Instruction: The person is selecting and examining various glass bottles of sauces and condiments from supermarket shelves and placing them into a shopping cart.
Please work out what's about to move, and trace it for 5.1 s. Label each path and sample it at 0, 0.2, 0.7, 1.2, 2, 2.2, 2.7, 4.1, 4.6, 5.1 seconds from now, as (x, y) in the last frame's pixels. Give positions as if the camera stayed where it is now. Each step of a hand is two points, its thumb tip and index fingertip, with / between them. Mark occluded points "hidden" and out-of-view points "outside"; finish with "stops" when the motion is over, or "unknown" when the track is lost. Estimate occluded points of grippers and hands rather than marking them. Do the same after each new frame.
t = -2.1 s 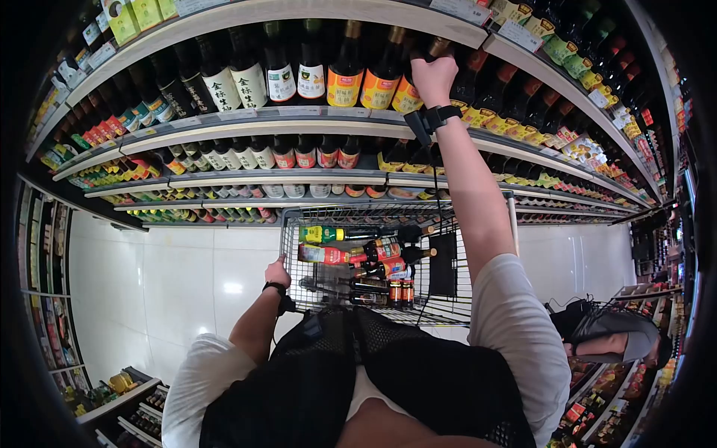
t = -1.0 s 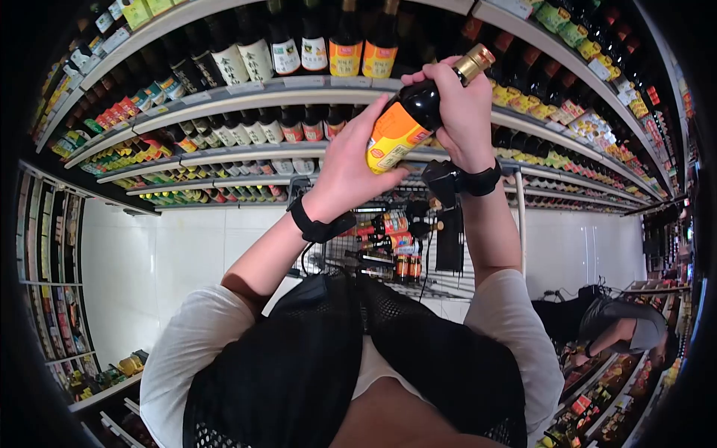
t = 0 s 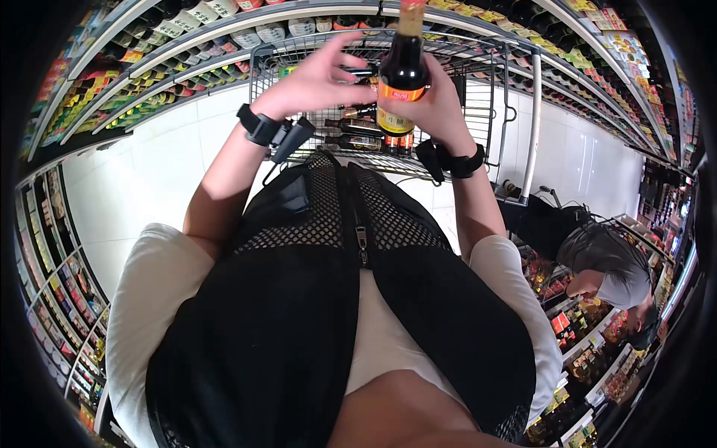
wire shopping cart: (387, 106) (387, 106) (387, 106) (389, 103) (382, 109) (382, 109) (381, 110) (386, 104) (387, 92) (374, 96)
dark sauce bottle with orange-yellow label: (402, 81) (410, 97) (407, 112) (390, 123) (386, 125) (385, 125) (388, 123) (382, 130) stops
left hand: (367, 94)/(360, 38) (340, 60)/(336, 32) (286, 94)/(276, 86) (272, 155)/(258, 138) (273, 170)/(269, 150) (273, 169)/(269, 150) (271, 171)/(270, 150) (278, 149)/(267, 130) (256, 76)/(245, 70) unknown
right hand: (383, 102)/(403, 60) (393, 116)/(414, 80) (411, 125)/(410, 102) (396, 131)/(385, 122) (394, 124)/(390, 116) (393, 123)/(392, 116) (399, 121)/(396, 114) (402, 83)/(409, 79) outside outside

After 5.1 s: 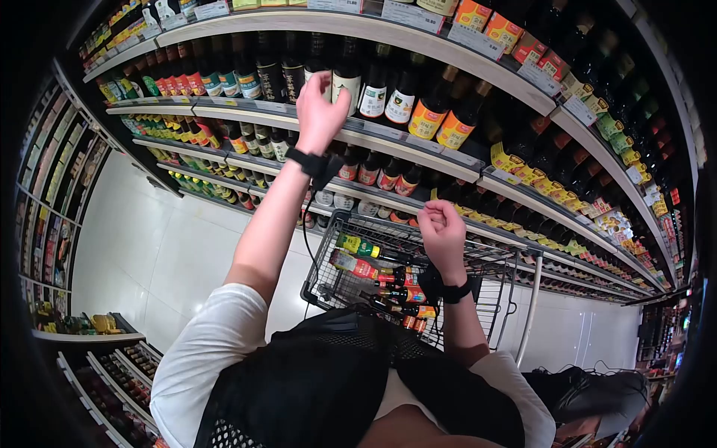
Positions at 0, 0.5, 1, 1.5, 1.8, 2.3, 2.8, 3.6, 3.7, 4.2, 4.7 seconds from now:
dark soy sauce bottle with cream label: (347, 85) (345, 86) (347, 87) (337, 89) (346, 129) (388, 210) (405, 227) (434, 298) (434, 302) (428, 310) (407, 324)
left hand: (344, 90)/(328, 77) (351, 54)/(341, 54) (357, 52)/(342, 54) (346, 56)/(337, 64) (332, 72)/(322, 81) (355, 125)/(357, 151) (377, 146)/(379, 170) (410, 282)/(408, 280) (411, 286)/(411, 284) (406, 299)/(401, 299) (337, 274)/(331, 275)
right hand: (421, 212)/(425, 207) (421, 233)/(425, 228) (420, 242)/(422, 238) (422, 259)/(426, 256) (431, 253)/(436, 249) (427, 256)/(422, 231) (430, 267)/(438, 240) (455, 297)/(442, 299) (453, 300)/(443, 301) (426, 306)/(418, 308) (407, 318)/(405, 331)

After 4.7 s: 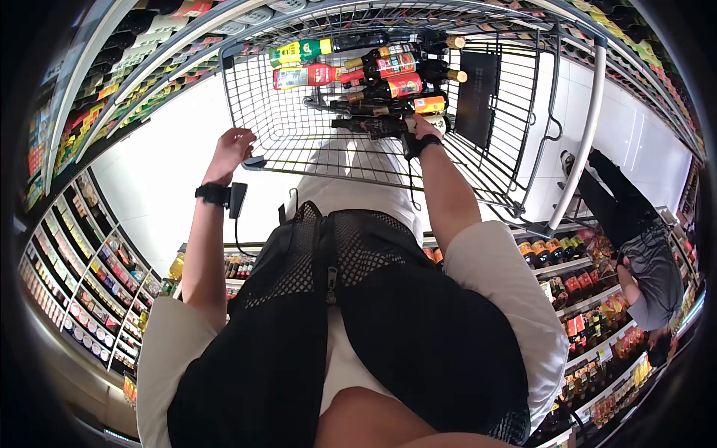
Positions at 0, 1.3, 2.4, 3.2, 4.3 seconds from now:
wire shopping cart: (392, 101) (384, 100) (393, 95) (375, 100) (302, 150)
dark soy sauce bottle with cream label: (409, 125) (402, 128) (231, 213) stops
left hand: (253, 134)/(254, 133) (274, 173)/(266, 154) (280, 168)/(269, 161) (258, 176)/(253, 170) (282, 196)/(276, 193)
right hand: (410, 113)/(416, 127) (405, 126)/(413, 121) (454, 185)/(462, 187) (429, 190)/(442, 187) (446, 236)/(462, 213)

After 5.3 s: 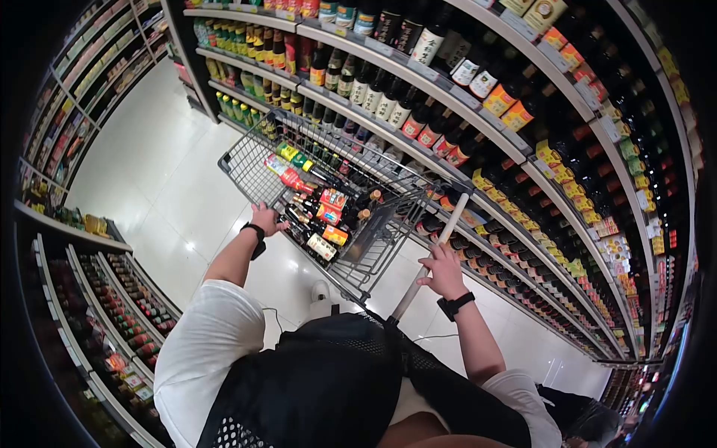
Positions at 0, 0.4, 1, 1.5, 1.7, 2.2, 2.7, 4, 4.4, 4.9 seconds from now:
wire shopping cart: (334, 207) (321, 201) (335, 190) (338, 198) (338, 187) (324, 175) (299, 159) (236, 131) (230, 125) (226, 111)
left hand: (288, 227)/(276, 223) (271, 210)/(267, 198) (304, 259)/(291, 257) (339, 276)/(333, 281) (336, 275)/(332, 282) (321, 270)/(319, 276) (297, 254)/(296, 261) (237, 215)/(235, 222) (230, 206)/(228, 213) (217, 191)/(215, 198)
right hand: (419, 284)/(421, 263) (406, 268)/(408, 246) (395, 250)/(394, 231) (406, 177)/(408, 177) (405, 179)/(407, 179) (393, 173)/(396, 173) (370, 158)/(373, 159) (311, 131)/(316, 130) (300, 121)/(306, 120) (287, 111)/(294, 112)

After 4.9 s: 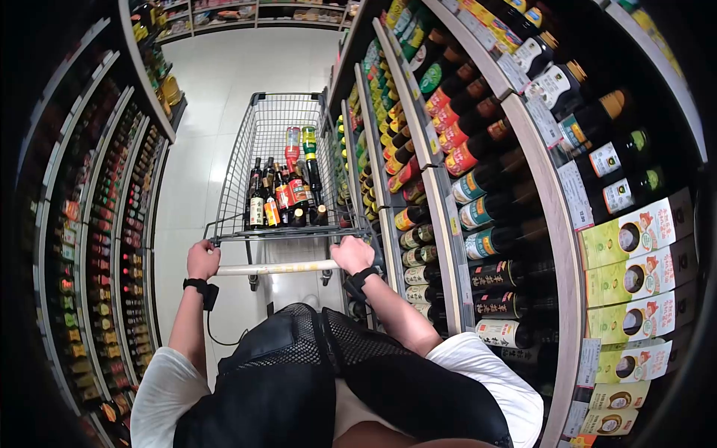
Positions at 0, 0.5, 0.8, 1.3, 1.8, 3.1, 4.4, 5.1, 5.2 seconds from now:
wire shopping cart: (289, 185) (290, 172) (286, 161) (277, 141) (275, 141) (280, 143) (273, 137) (284, 142) (284, 145)
red sauce bottle with yellow label: (292, 147) (292, 147) (292, 147) (292, 147) (292, 147) (292, 147) (310, 137) (329, 144) (333, 152)
left hand: (216, 250)/(212, 251) (218, 233)/(213, 236) (216, 228)/(212, 227) (214, 213)/(211, 203) (233, 120)/(228, 123) (238, 122)/(235, 135) stops
right hand: (336, 246)/(344, 249) (335, 232)/(344, 237) (334, 227)/(339, 230) (329, 204)/(331, 206) (326, 195)/(327, 196) (289, 117)/(293, 122) (292, 123)/(290, 119) (316, 85)/(313, 87) (322, 85)/(318, 87)

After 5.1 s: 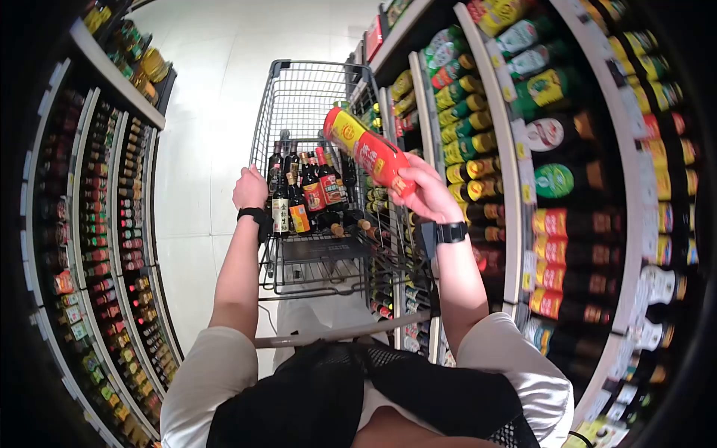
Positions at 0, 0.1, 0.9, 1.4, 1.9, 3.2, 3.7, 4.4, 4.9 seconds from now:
wire shopping cart: (323, 190) (323, 192) (361, 231) stops
red sauce bottle with yellow label: (367, 151) (384, 177) (457, 304) (462, 315) (462, 323) (480, 302) (477, 284) (473, 276) (477, 282)
left hand: (254, 166)/(250, 177) (254, 165)/(249, 175) (424, 306)/(436, 270) (430, 326)/(427, 301) (428, 344)/(430, 308) (401, 301)/(399, 277) (394, 298)/(393, 275) (384, 287)/(381, 267) (364, 281)/(360, 263)
right hand: (402, 168)/(390, 154) (427, 200)/(411, 185) (523, 309)/(497, 312) (499, 326)/(489, 317) (493, 326)/(487, 317) (472, 304)/(493, 305) (471, 283)/(483, 285) (472, 272)/(472, 284) (460, 292)/(465, 294)

